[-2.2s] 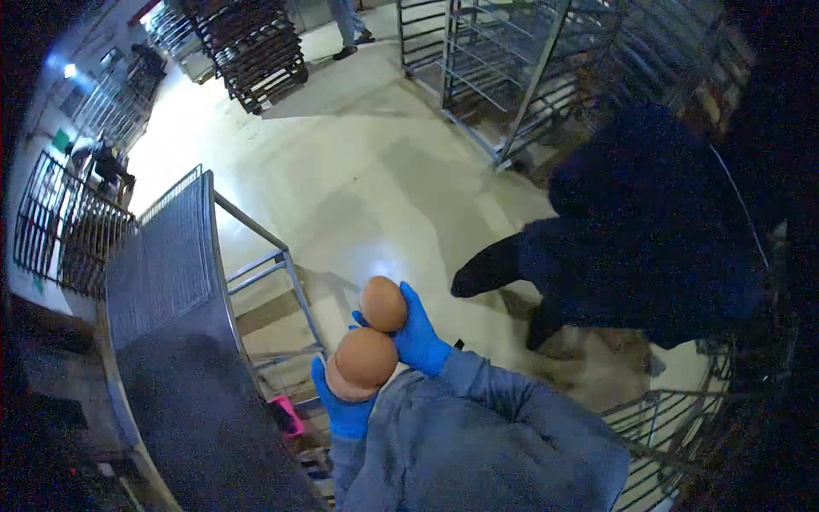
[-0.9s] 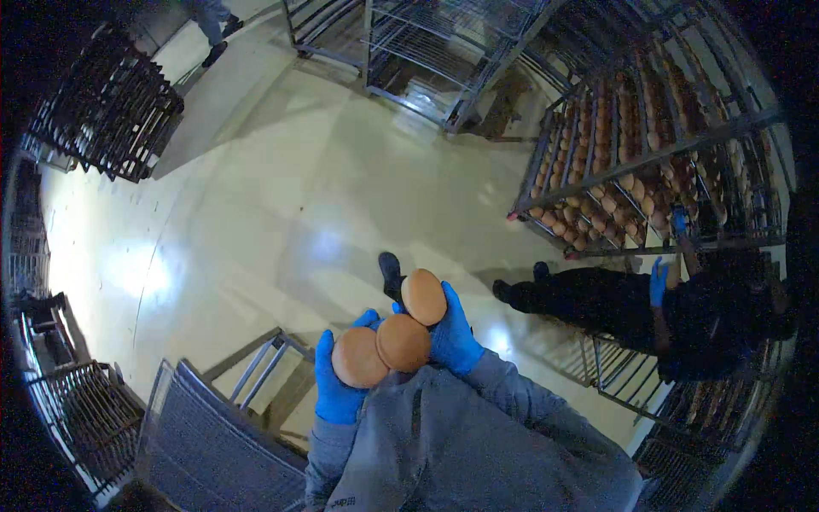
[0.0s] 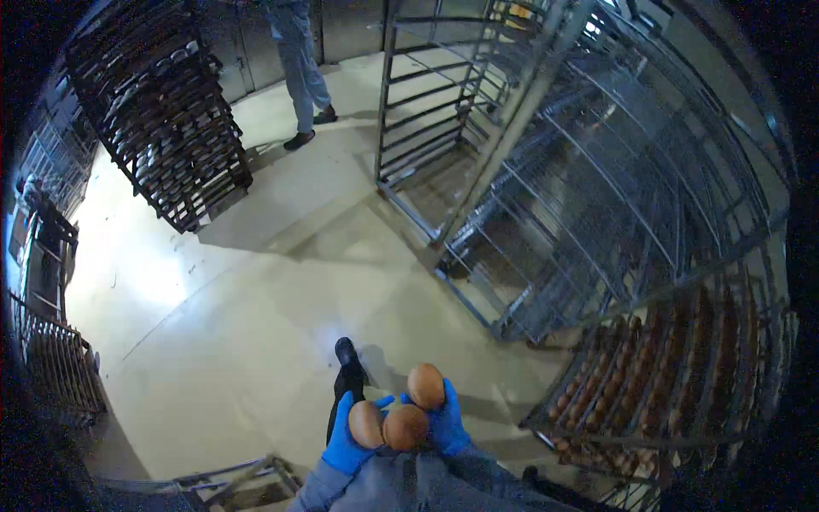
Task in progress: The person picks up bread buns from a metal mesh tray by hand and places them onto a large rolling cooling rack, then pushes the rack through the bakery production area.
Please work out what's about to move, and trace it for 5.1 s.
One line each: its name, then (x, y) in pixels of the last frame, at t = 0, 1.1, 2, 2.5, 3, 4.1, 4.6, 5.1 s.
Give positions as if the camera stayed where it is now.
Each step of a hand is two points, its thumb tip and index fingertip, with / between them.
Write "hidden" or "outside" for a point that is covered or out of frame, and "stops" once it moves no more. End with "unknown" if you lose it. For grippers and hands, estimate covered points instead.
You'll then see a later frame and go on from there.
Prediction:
round bread bun: (426, 387) (348, 69) (227, 135) (168, 361) (171, 484) outside outside outside
round bread bun: (406, 428) (340, 189) (296, 254) (260, 342) (237, 428) outside outside outside
round bread bun: (366, 424) (306, 189) (282, 282) (284, 354) (265, 428) outside outside outside
left hand: (348, 393)/(384, 394) (310, 176)/(312, 185) (284, 273)/(279, 280) (298, 376)/(284, 365) (282, 446)/(264, 444) outside outside outside
right hand: (445, 384)/(423, 380) (360, 130)/(344, 137) (264, 185)/(254, 199) (196, 332)/(217, 356) (178, 448)/(206, 462) outside outside outside

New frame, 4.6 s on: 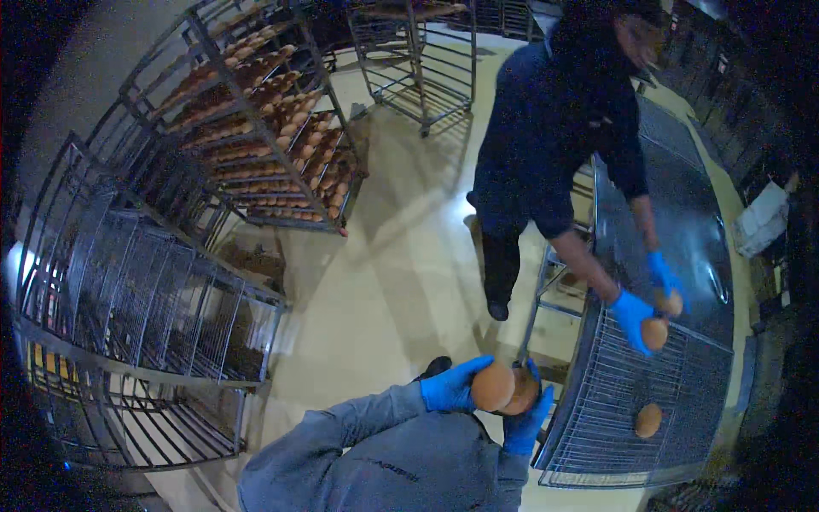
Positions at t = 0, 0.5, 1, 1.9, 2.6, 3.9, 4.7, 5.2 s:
round bread bun: (520, 392) (533, 389) (599, 425) (614, 415) (614, 415) hidden hidden hidden
round bread bun: (493, 385) (501, 378) (510, 385) (606, 355) (606, 355) hidden hidden hidden
left hand: (484, 362)/(502, 369) (496, 383)/(509, 362) (503, 367)/(519, 372) (548, 366)/(556, 359) (359, 419)/(363, 424) (352, 465)/(363, 466) (353, 441)/(362, 442) (362, 405)/(368, 407)
right hand: (551, 388)/(534, 367) (551, 391)/(541, 374) (612, 436)/(612, 422) (612, 453)/(623, 450) (589, 396)/(597, 376) (348, 425)/(335, 405) (368, 371)/(355, 353) (424, 293)/(417, 274)

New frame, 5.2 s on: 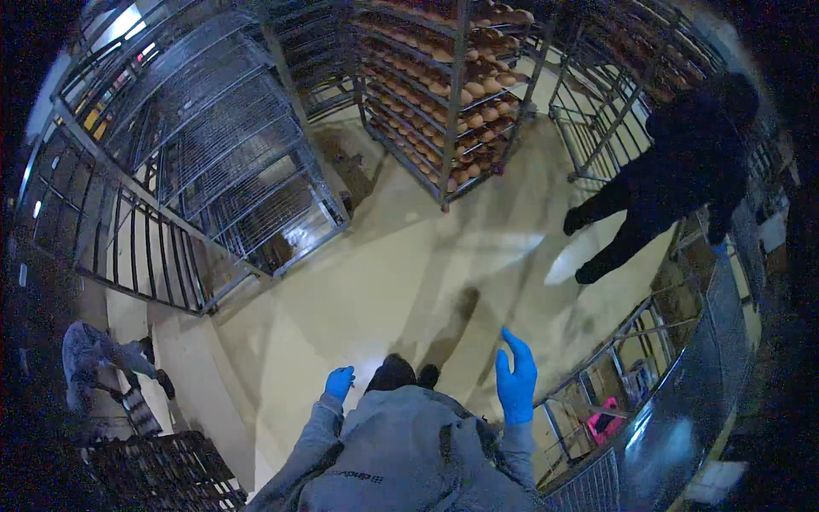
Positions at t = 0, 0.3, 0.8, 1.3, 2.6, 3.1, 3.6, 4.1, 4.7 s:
left hand: (351, 368)/(353, 371) (362, 355)/(362, 361) (396, 257)/(397, 262) (391, 256)/(390, 262) (429, 249)/(425, 251) (426, 250)/(421, 252) (425, 242)/(422, 249) (422, 237)/(420, 245) (427, 234)/(426, 242)
right hand: (500, 354)/(508, 334) (506, 318)/(512, 299) (525, 239)/(531, 230) (510, 179)/(511, 176) (490, 103)/(498, 98) (486, 98)/(493, 96) (481, 98)/(479, 100) (483, 95)/(480, 97) (475, 103)/(471, 108)

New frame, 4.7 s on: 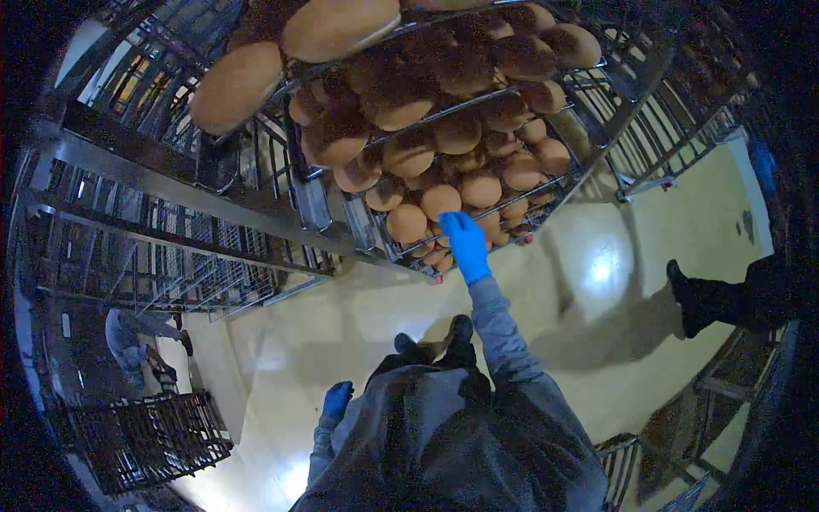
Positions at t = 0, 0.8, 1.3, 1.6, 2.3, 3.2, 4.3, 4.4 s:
left hand: (349, 386)/(352, 386) (357, 407)/(352, 398) (362, 408)/(356, 401) (351, 391)/(355, 391) (357, 393)/(360, 393) (364, 388)/(364, 388) (363, 362)/(365, 361) (352, 349)/(353, 348)
right hand: (447, 219)/(444, 221) (367, 204)/(364, 194) (380, 226)/(376, 221) (377, 245)/(381, 240) (405, 247)/(416, 250) (457, 255)/(461, 257) (483, 97)/(474, 88) (465, 27)/(462, 2)

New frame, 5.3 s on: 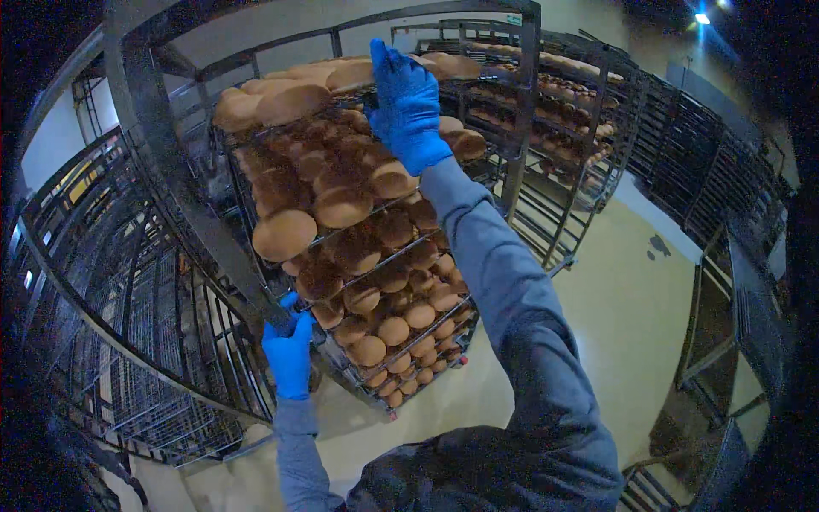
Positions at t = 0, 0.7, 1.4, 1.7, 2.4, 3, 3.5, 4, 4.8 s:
rolling metal rack loaded with buns: (365, 230) (365, 230) (365, 230) (365, 230) (373, 260) (347, 325) (327, 325) (335, 289) (321, 294)
left hand: (306, 317)/(293, 298) (309, 311)/(297, 294) (310, 312)/(298, 296) (309, 313)/(297, 304) (292, 307)/(283, 297) (202, 356)/(199, 349) (192, 407)/(194, 400) (183, 399)/(181, 390) (196, 417)/(197, 416)
right hand: (369, 97)/(379, 41) (358, 98)/(340, 50) (374, 95)/(356, 62) (454, 100)/(474, 57) (505, 129)/(501, 116) (503, 200)/(502, 186) (535, 290)/(529, 280) (537, 278)/(534, 260) (545, 258)/(535, 250)

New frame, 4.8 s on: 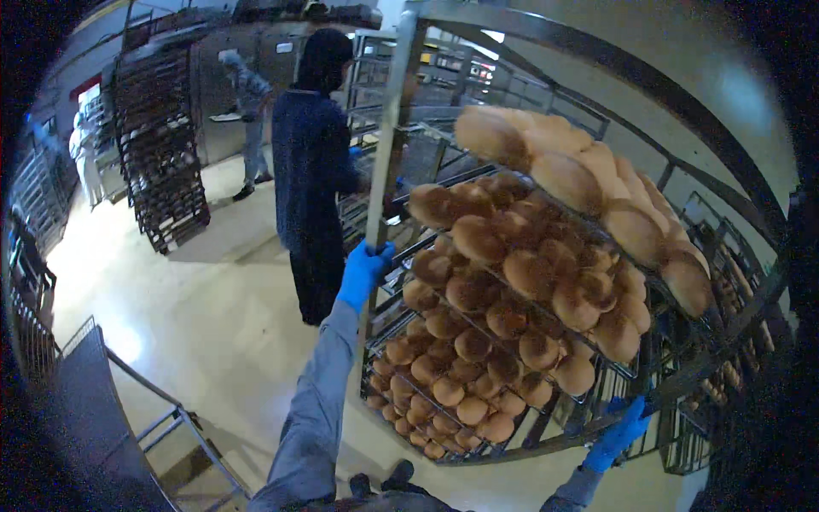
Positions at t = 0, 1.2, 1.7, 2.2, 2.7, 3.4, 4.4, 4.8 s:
rolling metal rack loaded with buns: (531, 288) (485, 307) (490, 304) (493, 305) (500, 304) stops
right hand: (639, 397)/(638, 392) (656, 408)/(656, 398) (649, 404)/(653, 400) (637, 407)/(651, 405) (645, 406)/(649, 404) (646, 402)/(634, 407) (641, 403)/(631, 402) (639, 402)/(635, 397)

